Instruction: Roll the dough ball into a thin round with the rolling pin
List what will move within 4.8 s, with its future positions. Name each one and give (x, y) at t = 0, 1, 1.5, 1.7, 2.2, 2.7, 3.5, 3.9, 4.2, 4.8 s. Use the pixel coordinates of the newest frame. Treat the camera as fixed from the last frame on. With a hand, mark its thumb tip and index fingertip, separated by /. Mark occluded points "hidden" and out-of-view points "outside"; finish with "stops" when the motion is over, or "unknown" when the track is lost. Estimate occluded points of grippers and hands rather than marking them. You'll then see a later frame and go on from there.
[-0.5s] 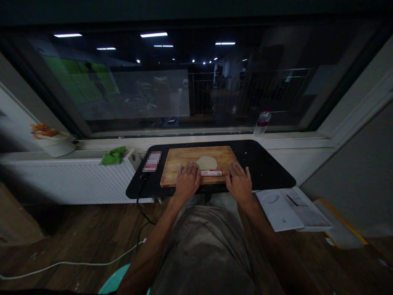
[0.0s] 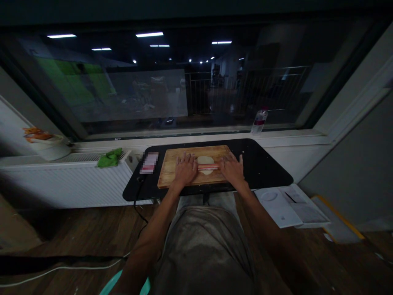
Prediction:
right hand: (222, 159)/(219, 160) (221, 162)/(221, 166) (222, 168)/(221, 163) (222, 165)/(221, 166) (222, 159)/(223, 163) (220, 168)/(221, 166) (216, 176)/(219, 167) (223, 160)/(223, 158) (221, 166)/(222, 168) (216, 180)/(217, 170)

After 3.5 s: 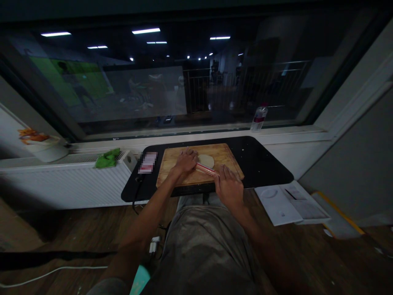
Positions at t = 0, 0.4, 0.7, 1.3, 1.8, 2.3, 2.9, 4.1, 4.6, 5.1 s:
wooden rolling pin with red label: (206, 170) (207, 164) (208, 166) (206, 171) (205, 171) (206, 166) (209, 162) (203, 162) stops
left hand: (194, 159)/(198, 157) (197, 157)/(199, 155) (196, 157)/(198, 155) (196, 156)/(199, 153) (197, 158)/(200, 153) (198, 157)/(199, 154) (207, 158)/(213, 156) unknown
right hand: (216, 174)/(219, 166) (222, 158)/(223, 156) (220, 164)/(221, 166) (215, 178)/(217, 169) (214, 180)/(213, 170) (219, 164)/(218, 162) (216, 166)/(211, 160) (215, 158)/(214, 161) (211, 152)/(212, 147) (209, 156)/(211, 153)

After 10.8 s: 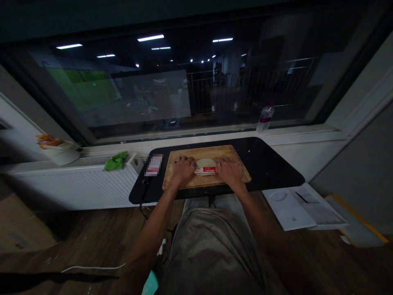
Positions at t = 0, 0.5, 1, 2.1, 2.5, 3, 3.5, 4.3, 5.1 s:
wooden rolling pin with red label: (206, 170) (205, 166) (204, 164) (206, 162) (206, 167) (208, 174) (208, 174) (206, 164) (205, 159)
left hand: (193, 163)/(193, 162) (194, 161)/(192, 158) (191, 152)/(190, 153) (195, 155)/(194, 154) (195, 160)/(196, 160) (196, 168)/(198, 162) (197, 169)/(198, 163) unknown
right hand: (219, 161)/(219, 163) (217, 155)/(218, 157) (217, 151)/(218, 154) (215, 151)/(216, 150) (216, 157)/(216, 156) (219, 166)/(218, 163) (219, 168)/(218, 164) (214, 151)/(216, 156) (215, 144)/(215, 148)

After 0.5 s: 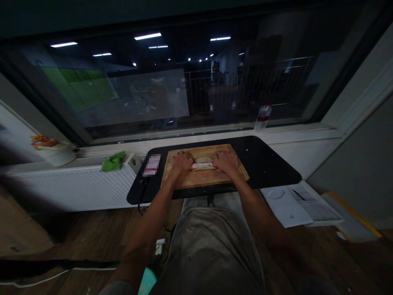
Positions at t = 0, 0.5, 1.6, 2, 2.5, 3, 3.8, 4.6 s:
wooden rolling pin with red label: (203, 166) (203, 164) (204, 162) (204, 166) (206, 173) (207, 173) (204, 164) (204, 159)
left hand: (192, 161)/(190, 157) (189, 152)/(188, 153) (193, 154)/(193, 154) (193, 160)/(194, 159) (194, 167)/(196, 162) (195, 168)/(196, 162) unknown
right hand: (216, 154)/(216, 156) (215, 150)/(216, 153) (213, 150)/(214, 149) (214, 156)/(215, 155) (217, 165)/(216, 162) (218, 167)/(217, 163) (212, 151)/(214, 155) (213, 143)/(213, 147)

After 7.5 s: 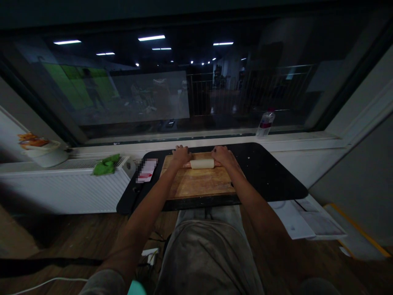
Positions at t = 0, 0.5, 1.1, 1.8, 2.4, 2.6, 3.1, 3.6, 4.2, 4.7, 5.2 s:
right hand: (213, 151)/(213, 152) (213, 158)/(215, 152) (217, 154)/(217, 155) (216, 146)/(215, 148) (214, 151)/(214, 150) (214, 153)/(215, 153) (216, 154)/(216, 155) (216, 148)/(215, 149) (215, 154)/(215, 156) (215, 159)/(216, 160) (215, 152)/(216, 155)

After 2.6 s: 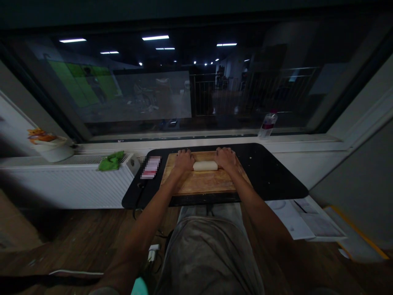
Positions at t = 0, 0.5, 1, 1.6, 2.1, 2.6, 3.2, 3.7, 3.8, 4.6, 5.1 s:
left hand: (191, 155)/(190, 155) (192, 158)/(191, 155) (192, 152)/(189, 150) (193, 160)/(191, 156) (192, 161)/(192, 162) (191, 154)/(191, 154) (190, 152)/(189, 151) (194, 158)/(191, 154) (194, 160)/(192, 156) (192, 165)/(194, 159) (195, 168)/(194, 165)
right hand: (217, 153)/(217, 152) (218, 153)/(218, 154) (218, 147)/(217, 149) (217, 153)/(217, 155) (218, 158)/(218, 159) (217, 152)/(218, 155) (216, 149)/(216, 150) (216, 155)/(215, 152) (216, 155)/(215, 153) (219, 158)/(216, 156) (219, 161)/(219, 163)

